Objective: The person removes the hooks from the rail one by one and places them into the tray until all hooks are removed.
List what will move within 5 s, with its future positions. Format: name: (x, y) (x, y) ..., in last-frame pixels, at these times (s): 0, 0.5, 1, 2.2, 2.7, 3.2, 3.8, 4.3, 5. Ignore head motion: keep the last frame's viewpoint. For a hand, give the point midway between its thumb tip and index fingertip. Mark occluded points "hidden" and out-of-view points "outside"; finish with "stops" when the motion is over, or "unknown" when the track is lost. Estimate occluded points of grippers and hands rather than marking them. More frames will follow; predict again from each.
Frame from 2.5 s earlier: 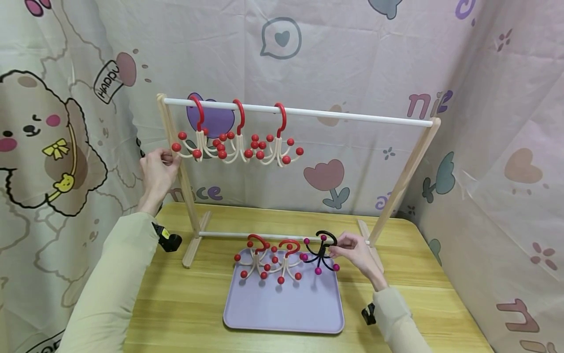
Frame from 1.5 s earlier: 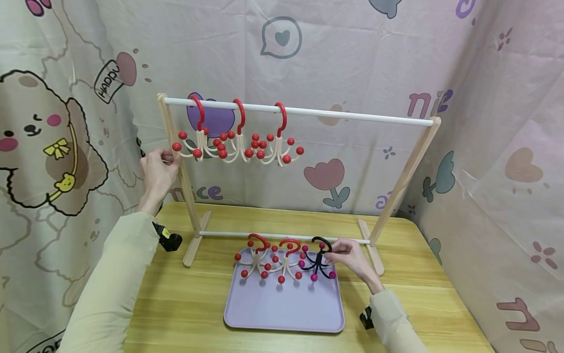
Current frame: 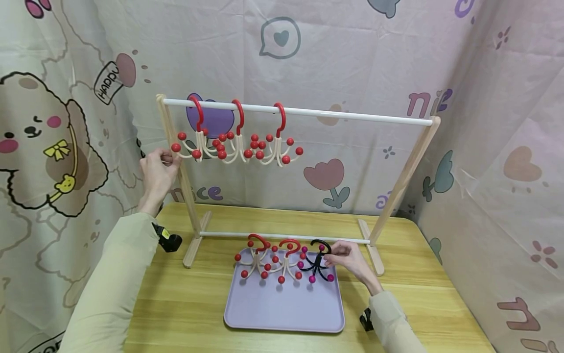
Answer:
right hand: (322, 259) (322, 259) (322, 259) (325, 236) (322, 187) (298, 146) (278, 129) stops

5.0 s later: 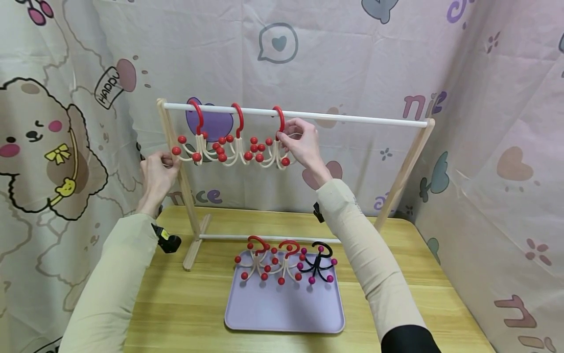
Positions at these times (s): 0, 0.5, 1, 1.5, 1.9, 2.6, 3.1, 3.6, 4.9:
red and cream multi-prong hook: (277, 146) (277, 145) (279, 145) (283, 141) (288, 137) (290, 159) (286, 197) (272, 243) (255, 290)
right hand: (274, 130) (275, 130) (277, 128) (283, 124) (289, 121) (296, 149) (290, 189) (277, 237) (254, 286)

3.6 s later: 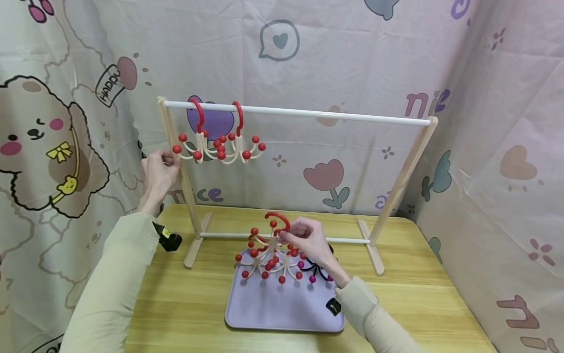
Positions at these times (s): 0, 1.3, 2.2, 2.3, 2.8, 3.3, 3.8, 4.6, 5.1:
red and cream multi-prong hook: (272, 242) (255, 288) (254, 293) stops
right hand: (277, 236) (254, 284) (254, 289) (254, 289) (254, 289) (253, 289) (253, 289) (252, 288) (255, 275)

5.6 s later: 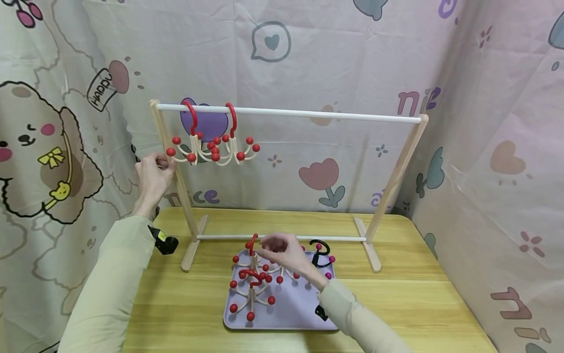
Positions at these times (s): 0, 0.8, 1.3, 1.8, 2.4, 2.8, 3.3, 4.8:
red and cream multi-prong hook: (233, 143) (233, 143) (233, 143) (233, 143) (233, 143) (232, 143) (233, 141) (240, 132)
right hand: (253, 251) (252, 193) (250, 160) (240, 136) (228, 125) (225, 125) (228, 124) (242, 121)

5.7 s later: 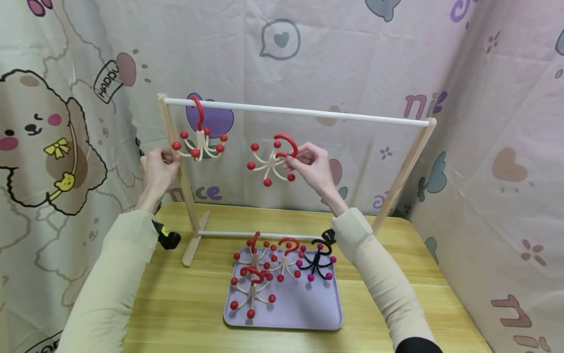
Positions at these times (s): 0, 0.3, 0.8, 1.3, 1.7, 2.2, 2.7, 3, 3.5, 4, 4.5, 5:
red and cream multi-prong hook: (272, 160) (280, 182) (289, 223) (289, 255) (290, 270) (289, 282) (287, 285) stops
right hand: (283, 158) (291, 179) (300, 222) (299, 254) (298, 264) (298, 275) (294, 277) (293, 278) (294, 280) stops

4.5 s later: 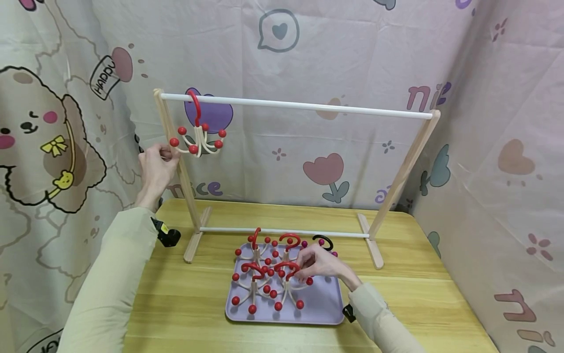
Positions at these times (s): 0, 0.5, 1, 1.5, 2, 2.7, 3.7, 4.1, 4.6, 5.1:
right hand: (292, 279) (293, 280) (294, 279) (294, 279) (293, 278) (290, 271) (285, 240) (277, 216) (259, 179) (240, 154)

